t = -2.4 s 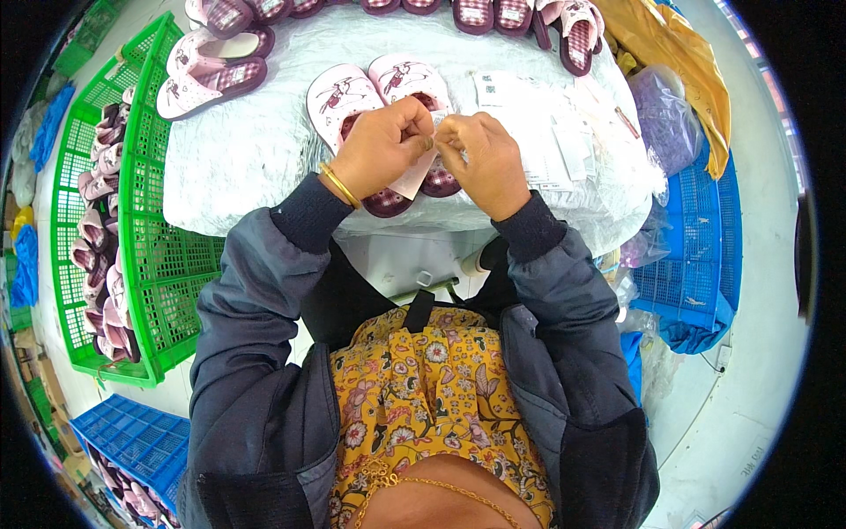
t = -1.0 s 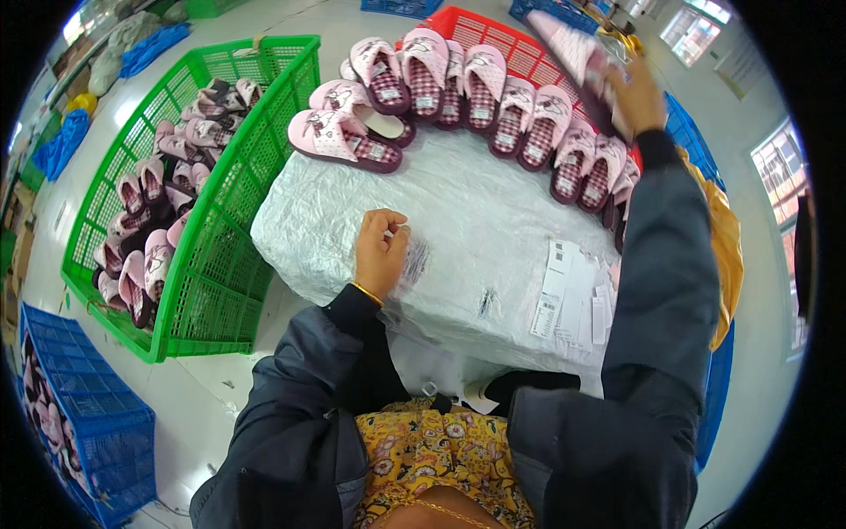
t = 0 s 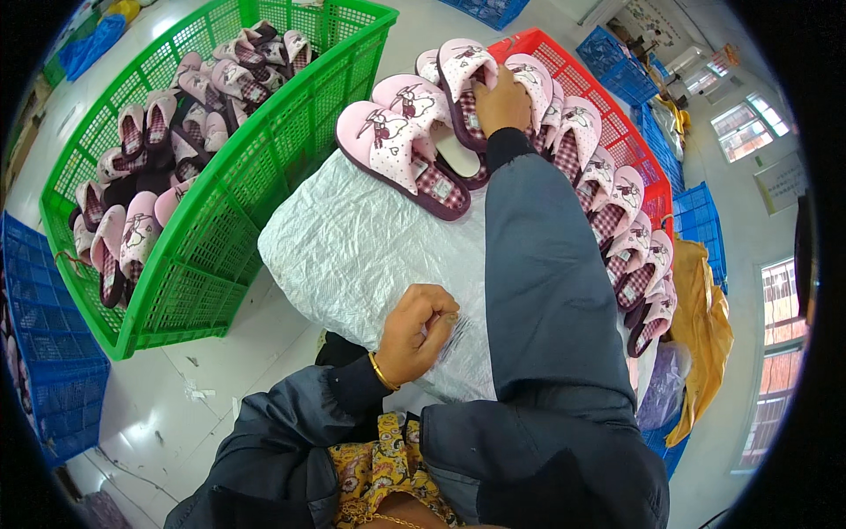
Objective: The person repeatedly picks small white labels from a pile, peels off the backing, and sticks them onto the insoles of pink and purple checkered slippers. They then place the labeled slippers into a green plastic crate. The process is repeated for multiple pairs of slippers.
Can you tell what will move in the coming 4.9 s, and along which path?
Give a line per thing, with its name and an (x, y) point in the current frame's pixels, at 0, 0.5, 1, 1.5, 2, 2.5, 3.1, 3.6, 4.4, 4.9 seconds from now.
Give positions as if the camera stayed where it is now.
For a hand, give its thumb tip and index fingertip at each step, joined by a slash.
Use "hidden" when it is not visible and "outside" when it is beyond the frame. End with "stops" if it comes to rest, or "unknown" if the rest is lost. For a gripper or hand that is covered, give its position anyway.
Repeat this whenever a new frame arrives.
pair of pink checkered slippers: (489, 90) (516, 258) (501, 331) stops
pale pink paper tag: hidden hidden (635, 404) (627, 370) (632, 379) (624, 398) (607, 429) (619, 459) (597, 446) (607, 489)
left hand: (448, 317)/(451, 311) (468, 330)/(462, 283) (450, 294)/(456, 279) (437, 278)/(436, 269) (421, 253)/(416, 244) (581, 379)/(573, 381) (602, 372)/(595, 378) (623, 422)/(616, 425) (592, 419)/(588, 417) (599, 447)/(594, 444)
right hand: (480, 84)/(499, 73) (528, 265)/(551, 242) (561, 375)/(570, 364) (604, 362)/(602, 363) (609, 362)/(609, 362) (600, 413)/(606, 413) outside (568, 468)/(574, 467) (532, 507)/(541, 504) (585, 487)/(599, 475)

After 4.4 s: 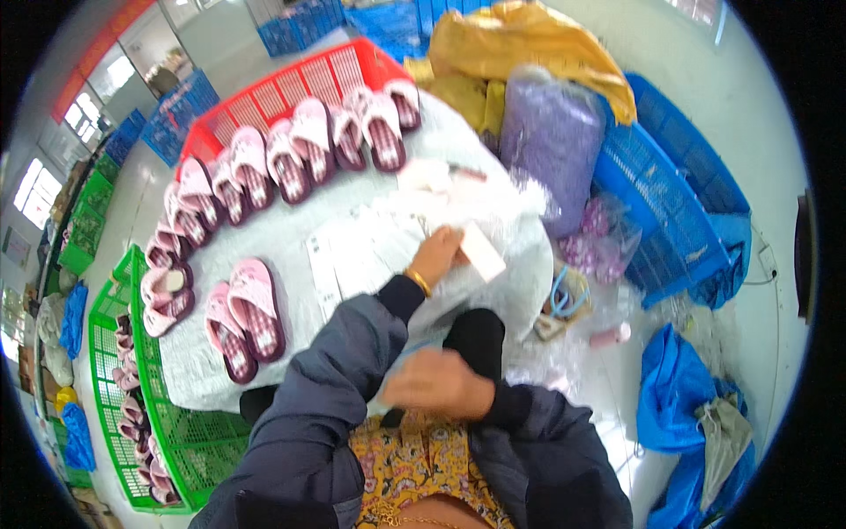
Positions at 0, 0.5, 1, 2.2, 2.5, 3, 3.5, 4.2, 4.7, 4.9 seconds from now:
pale pink paper tag: (481, 251) (445, 299) (423, 314) (411, 327) (406, 348) hidden hidden hidden hidden hidden
thin clear plastic tag string: hidden (455, 356) (439, 368) (441, 369) (446, 385) (415, 384) (401, 375) hidden hidden hidden
long white barcode label: (325, 275) (325, 275) (325, 275) (325, 275) (325, 275) (325, 275) (336, 280) (353, 339) (342, 349) (348, 355)
left hand: (462, 238)/(461, 241) (432, 266)/(434, 268) (412, 300)/(415, 297) (408, 315)/(416, 314) (407, 335)/(410, 336) (368, 335)/(350, 316) (334, 329)/(335, 317) (339, 380)/(325, 356) (343, 368)/(345, 358) (349, 373)/(352, 365)
right hand: (411, 394)/(390, 388) (451, 318)/(461, 286) (428, 316)/(435, 292) (424, 323)/(429, 310) (417, 353)/(421, 338) (395, 348)/(394, 339) (386, 348)/(385, 340) (356, 337)/(361, 332) (362, 353)/(356, 349) (364, 364)/(358, 359)

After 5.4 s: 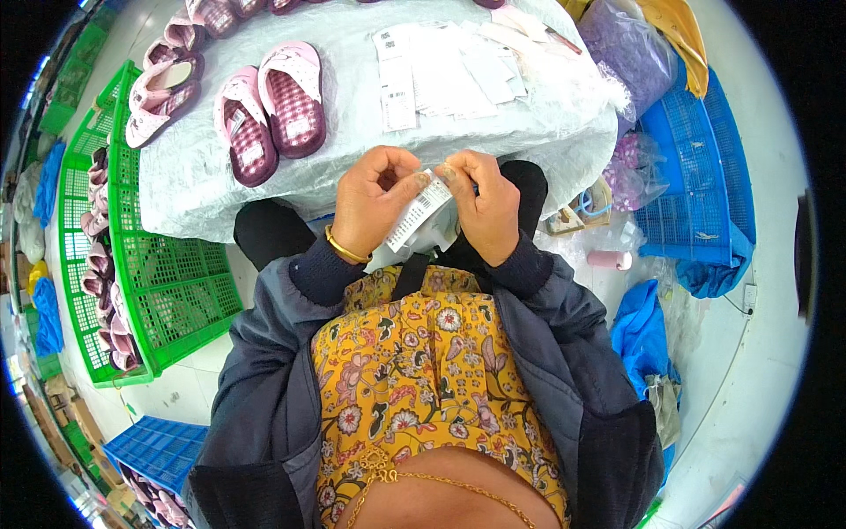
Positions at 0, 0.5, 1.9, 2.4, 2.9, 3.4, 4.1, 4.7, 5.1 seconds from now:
long white barcode label: (418, 212) (421, 210) (423, 185) (421, 206) (443, 199) (471, 166) (488, 161) (460, 158) (463, 132)
small white printed label: hidden hidden hidden hidden (461, 66) (461, 59) (471, 47) (440, 60) (484, 94)
left hand: (422, 179)/(416, 170) (417, 179)/(410, 174) (417, 179)/(414, 179) (414, 191)/(417, 195) (425, 189)/(421, 189) (463, 73)/(445, 60) (451, 52)/(447, 47) (409, 54)/(397, 53) (451, 100)/(446, 91)
right hand: (452, 171)/(455, 161) (440, 175)/(441, 169) (440, 185)/(443, 166) (430, 201)/(432, 193) (441, 191)/(445, 178) (479, 176)/(482, 167) (489, 176)/(491, 167) (477, 162)/(478, 150) (476, 119)/(489, 89)

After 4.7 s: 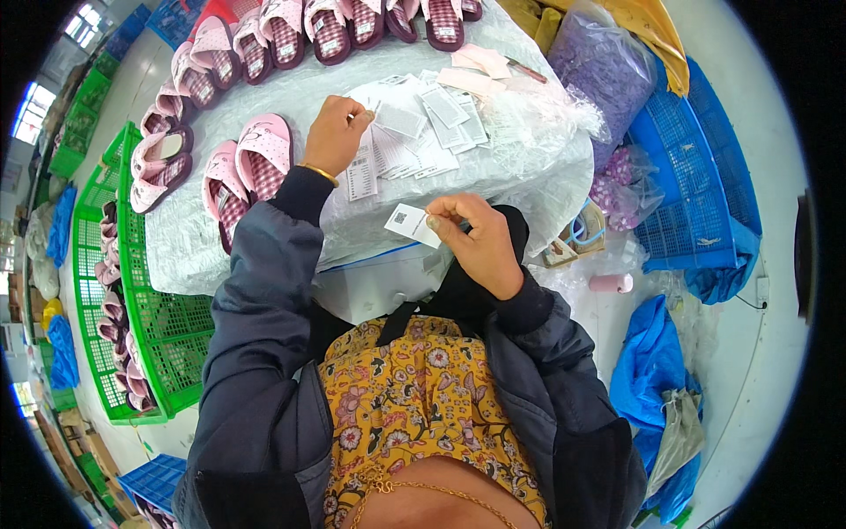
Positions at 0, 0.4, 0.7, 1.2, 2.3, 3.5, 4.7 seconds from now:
long white barcode label: (412, 224) (413, 198) (414, 202) (420, 208) (437, 237) (445, 229) (405, 234)
small white printed label: (397, 120) (424, 159) (427, 168) (425, 177) (442, 221) (443, 209) (402, 218)
small white QR code label: hidden hidden hidden hidden (397, 80) (389, 76) (404, 167)
left hand: (369, 117)/(359, 117) (401, 165)/(395, 158) (405, 176)/(401, 167) (405, 183)/(401, 174) (440, 207)/(433, 205) (384, 71)/(380, 69) (385, 173)/(398, 156)
right hand: (434, 222)/(435, 210) (425, 181)/(439, 147) (422, 184)/(431, 160) (424, 190)/(428, 170) (440, 225)/(441, 213) (449, 226)/(448, 215) (397, 181)/(407, 160)

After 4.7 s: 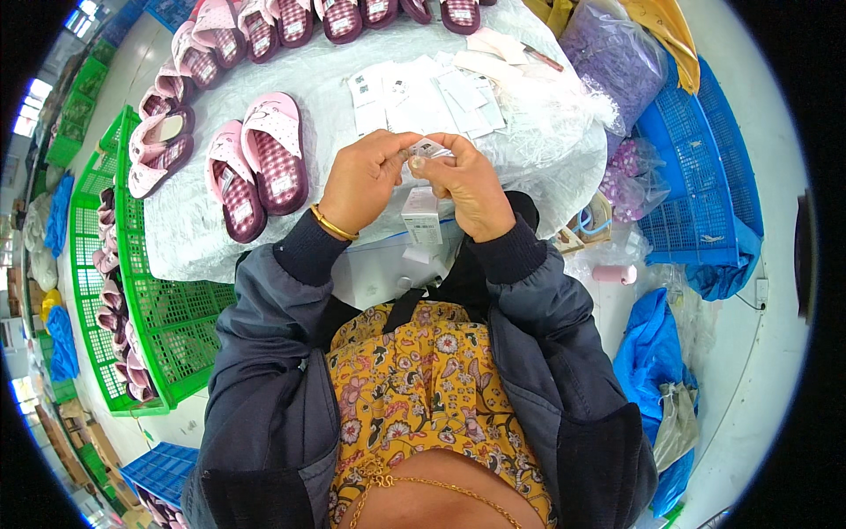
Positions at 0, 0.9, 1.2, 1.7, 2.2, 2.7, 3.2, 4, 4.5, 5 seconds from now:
pair of pink checkered slippers: (256, 163) (256, 163) (256, 163) (256, 163) (261, 166) (288, 159) (279, 167) stops
pale pink paper tag: hidden hidden hidden hidden (303, 289) (289, 310) (317, 259) hidden hidden hidden
long white barcode label: (422, 218) (413, 255) (380, 255) (340, 245) (324, 263) (314, 277) (351, 234) (349, 234) (352, 233) hidden
small white printed label: (422, 202) (416, 237) (389, 236) (344, 236) (328, 256) (314, 261) (347, 217) hidden hidden hidden
small white QR code label: (426, 149) (409, 221) hidden hidden hidden hidden hidden hidden hidden hidden
left hand: (402, 156)/(416, 138) (394, 200)/(404, 201) (371, 229)/(378, 232) (329, 209)/(329, 203) (258, 155)/(263, 145) (295, 142)/(293, 131) (277, 148)/(287, 132) (277, 151)/(283, 149) stops
right hand: (416, 164)/(424, 142) (412, 216)/(416, 200) (399, 236)/(399, 226) (342, 211)/(344, 203) (329, 238)/(328, 234) (322, 226)/(319, 223) (314, 146)/(321, 148) (300, 158)/(303, 141) stops

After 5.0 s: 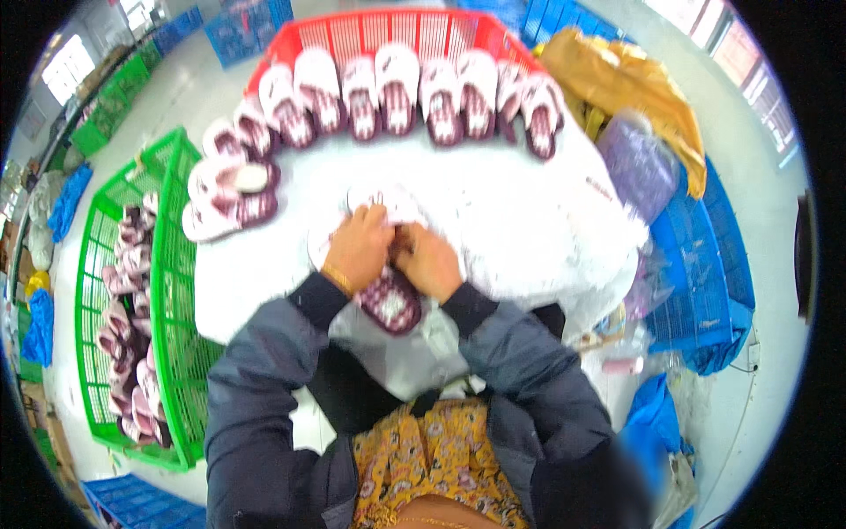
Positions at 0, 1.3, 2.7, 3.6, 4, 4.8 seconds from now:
pale pink paper tag: hidden hidden hidden (401, 339) (401, 339) (433, 339)
long white barcode label: hidden (451, 317) (450, 326) (438, 322) (431, 320) (431, 320)
left hand: (382, 244)/(382, 239) (367, 253)/(361, 244) (360, 263)/(379, 249) (366, 247)/(371, 234) (350, 225)/(345, 221) (355, 231)/(352, 226)
right hand: (395, 250)/(400, 235) (401, 223)/(399, 225) (397, 264)/(397, 248) (412, 261)/(420, 242) (430, 330)/(438, 306) (436, 322)/(438, 322)

